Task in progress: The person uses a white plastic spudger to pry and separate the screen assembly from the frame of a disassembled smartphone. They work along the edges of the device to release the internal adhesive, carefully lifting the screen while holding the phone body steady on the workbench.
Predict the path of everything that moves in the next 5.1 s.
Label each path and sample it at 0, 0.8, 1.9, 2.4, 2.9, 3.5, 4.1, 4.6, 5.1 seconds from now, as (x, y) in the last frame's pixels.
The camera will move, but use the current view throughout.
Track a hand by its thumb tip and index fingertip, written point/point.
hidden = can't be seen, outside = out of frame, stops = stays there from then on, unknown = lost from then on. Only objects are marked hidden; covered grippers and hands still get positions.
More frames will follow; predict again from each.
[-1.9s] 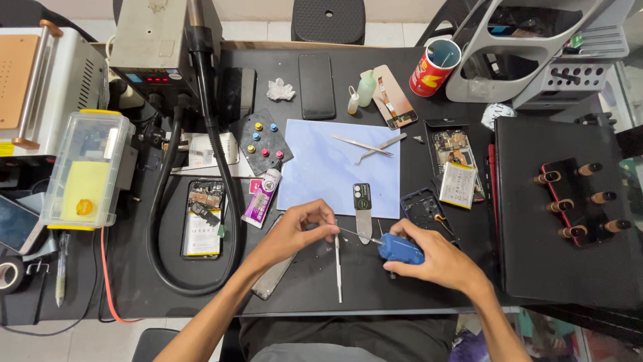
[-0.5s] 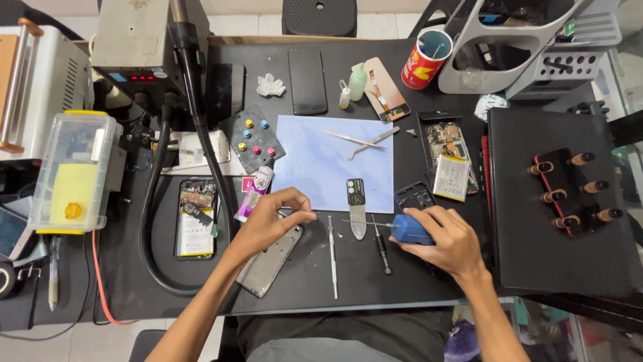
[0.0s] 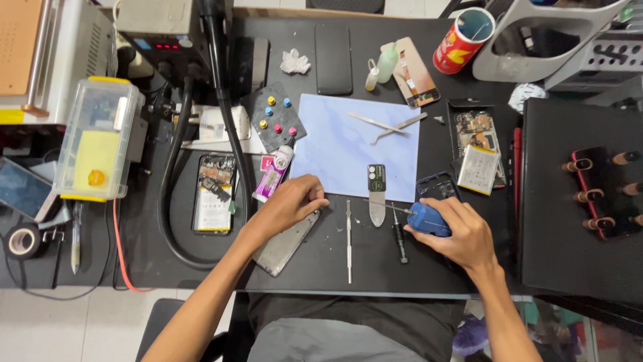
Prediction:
blue electric glue remover tool: (429, 220) (464, 190) (364, 210) (381, 195) (418, 203) (446, 206) stops
gray metal smartphone midframe: (286, 239) (286, 239) (250, 222) (267, 211) (293, 208) (340, 212) (353, 224) (363, 221) (358, 197)
left hand: (329, 204)/(317, 197) (326, 183)/(321, 181) (266, 225)/(254, 193) (273, 192)/(291, 187) (284, 185)/(311, 186) (337, 204)/(328, 186) (350, 216)/(342, 198) (346, 211)/(350, 194) (346, 204)/(339, 181)
right hand: (412, 227)/(426, 201) (460, 171)/(457, 166) (355, 207)/(373, 193) (372, 193)/(390, 178) (403, 200)/(426, 183) (356, 223)/(354, 216) (372, 223)/(364, 229) (386, 219)/(377, 227) (375, 224)/(372, 210)

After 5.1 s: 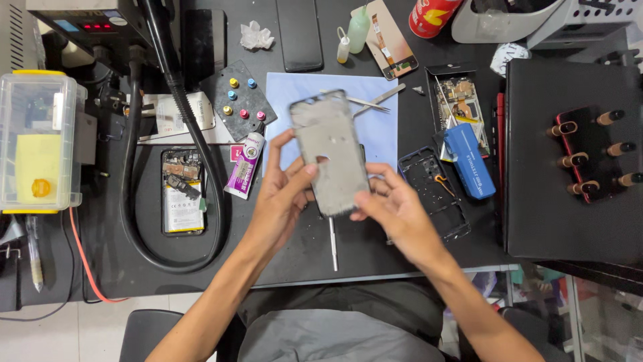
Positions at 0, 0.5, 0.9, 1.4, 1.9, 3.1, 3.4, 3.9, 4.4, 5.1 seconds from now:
gray metal smartphone midframe: (330, 154) (331, 143) (327, 148) (339, 181) (303, 162) (341, 180) (341, 188) (346, 193) (349, 193) (353, 197)
slim silver-white spudger: (333, 236) (333, 236) (333, 236) (333, 236) (344, 213) (421, 203) (434, 231) (436, 212) (435, 229) (436, 237)
flat metal pry blade with black label: (361, 161) (361, 161) (361, 161) (361, 161) (361, 161) (392, 163) (413, 166) stops
left hand: (312, 168)/(300, 132) (317, 169)/(290, 130) (333, 195)/(287, 149) (355, 210)/(336, 135) (324, 183)/(291, 124) (356, 201)/(341, 141) (357, 206)/(343, 149) (368, 208)/(351, 154) (369, 209)/(355, 155) (372, 213)/(357, 161)
right hand: (361, 196)/(356, 175) (365, 208)/(365, 181) (391, 199)/(385, 169) (389, 176)/(379, 162) (326, 227)/(338, 202) (394, 206)/(395, 197) (404, 214)/(406, 217) (409, 200)/(412, 188) (403, 217)/(412, 206) (404, 220)/(409, 208)

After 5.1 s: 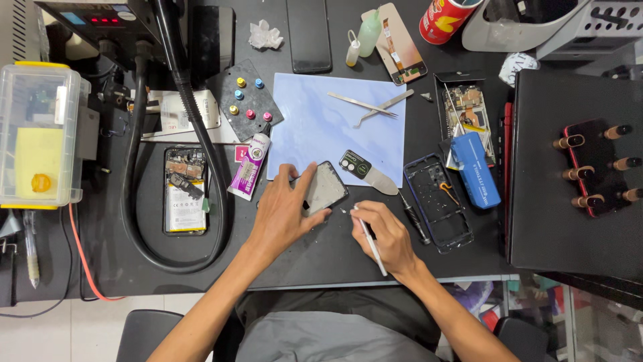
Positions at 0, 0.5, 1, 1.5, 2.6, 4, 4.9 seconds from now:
gray metal smartphone midframe: (307, 198) (307, 200) (313, 199) (315, 200) (322, 196) stops
slim silver-white spudger: (370, 239) (370, 241) (374, 238) (382, 236) (391, 229) stops
left hand: (326, 215)/(312, 164) (325, 217)/(310, 166) (335, 216)/(318, 163) (337, 216)/(322, 165) (341, 212)/(328, 160) stops
right hand: (356, 222)/(358, 211) (361, 227)/(355, 221) (353, 223)/(359, 213) (364, 219)/(368, 211) (367, 210)/(372, 203) stops

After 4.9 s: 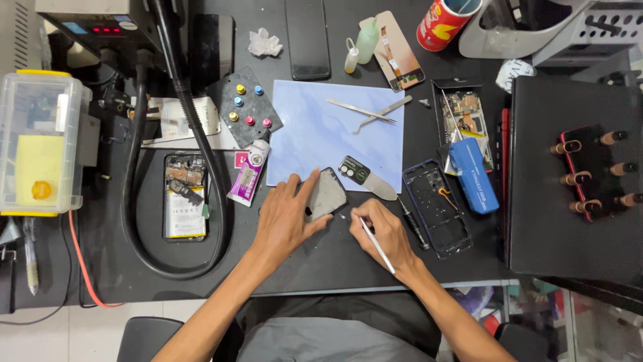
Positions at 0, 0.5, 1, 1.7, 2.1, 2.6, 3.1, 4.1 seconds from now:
slim silver-white spudger: (373, 238) (371, 234) (366, 226) (382, 227) (379, 231) (375, 233) (374, 234) (375, 245)
right hand: (353, 217)/(358, 212) (352, 215)/(357, 208) (349, 208)/(355, 203) (363, 206)/(369, 201) (358, 211)/(365, 206) (356, 212)/(363, 208) (354, 213)/(364, 210) (355, 221)/(362, 215)

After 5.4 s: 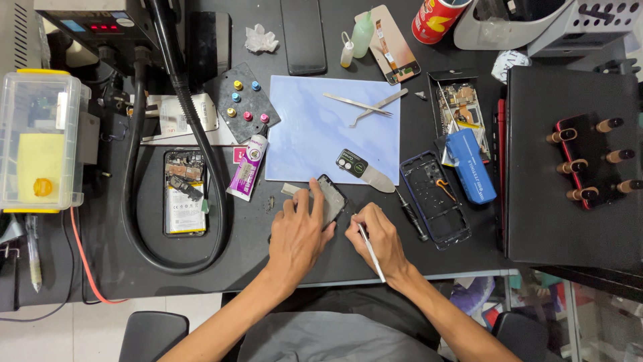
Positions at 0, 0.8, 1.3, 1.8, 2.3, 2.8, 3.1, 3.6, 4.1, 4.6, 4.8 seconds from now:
gray metal smartphone midframe: (311, 215) (306, 209) (309, 215) (308, 212) (304, 208) (302, 208) (299, 210) (299, 211) (294, 212) (295, 211) (301, 215)
slim silver-white spudger: (369, 247) (370, 234) (367, 243) (367, 243) (365, 239) (364, 239) (375, 246) (371, 193) (371, 192) (369, 191) (374, 202)
left hand: (332, 226)/(312, 182) (328, 222)/(308, 174) (332, 223)/(305, 182) (331, 221)/(306, 179) (323, 221)/(307, 174) (322, 223)/(308, 173) (321, 230)/(312, 179) (320, 228)/(308, 179) (317, 228)/(306, 181) (319, 229)/(306, 181) (323, 234)/(312, 185)
right hand: (352, 224)/(359, 218) (350, 218)/(357, 213) (347, 221)/(356, 216) (346, 220)/(355, 215) (347, 219)/(352, 212) (345, 220)/(352, 215) (353, 226)/(362, 221) (351, 190)/(361, 180) (351, 186)/(362, 173) (349, 185)/(359, 171) (356, 195)/(363, 179)

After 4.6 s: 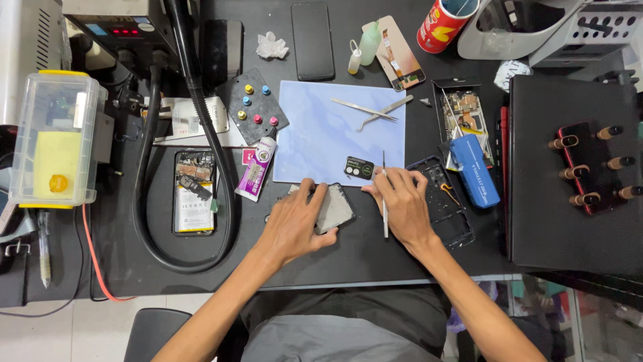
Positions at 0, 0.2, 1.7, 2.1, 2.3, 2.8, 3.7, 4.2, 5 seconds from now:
gray metal smartphone midframe: (311, 214) (317, 219) (318, 226) (319, 227) (319, 227) (319, 230) (320, 231) (324, 237) (338, 240)
slim silver-white spudger: (385, 196) (391, 206) (373, 247) (372, 250) (370, 250) (372, 254) (372, 248) (379, 252) (381, 255)
left hand: (334, 232)/(323, 185) (338, 237)/(328, 189) (342, 225)/(307, 186) (344, 225)/(310, 189) (344, 226)/(309, 189) (344, 226)/(311, 190) (344, 228)/(311, 191) (337, 224)/(315, 192) (334, 218)/(315, 202)
right hand: (365, 189)/(375, 176) (373, 200)/(380, 184) (353, 225)/(361, 222) (353, 228)/(361, 222) (354, 228)/(360, 223) (354, 231)/(362, 227) (357, 229)/(364, 222) (358, 227)/(367, 223) (357, 231)/(367, 228)

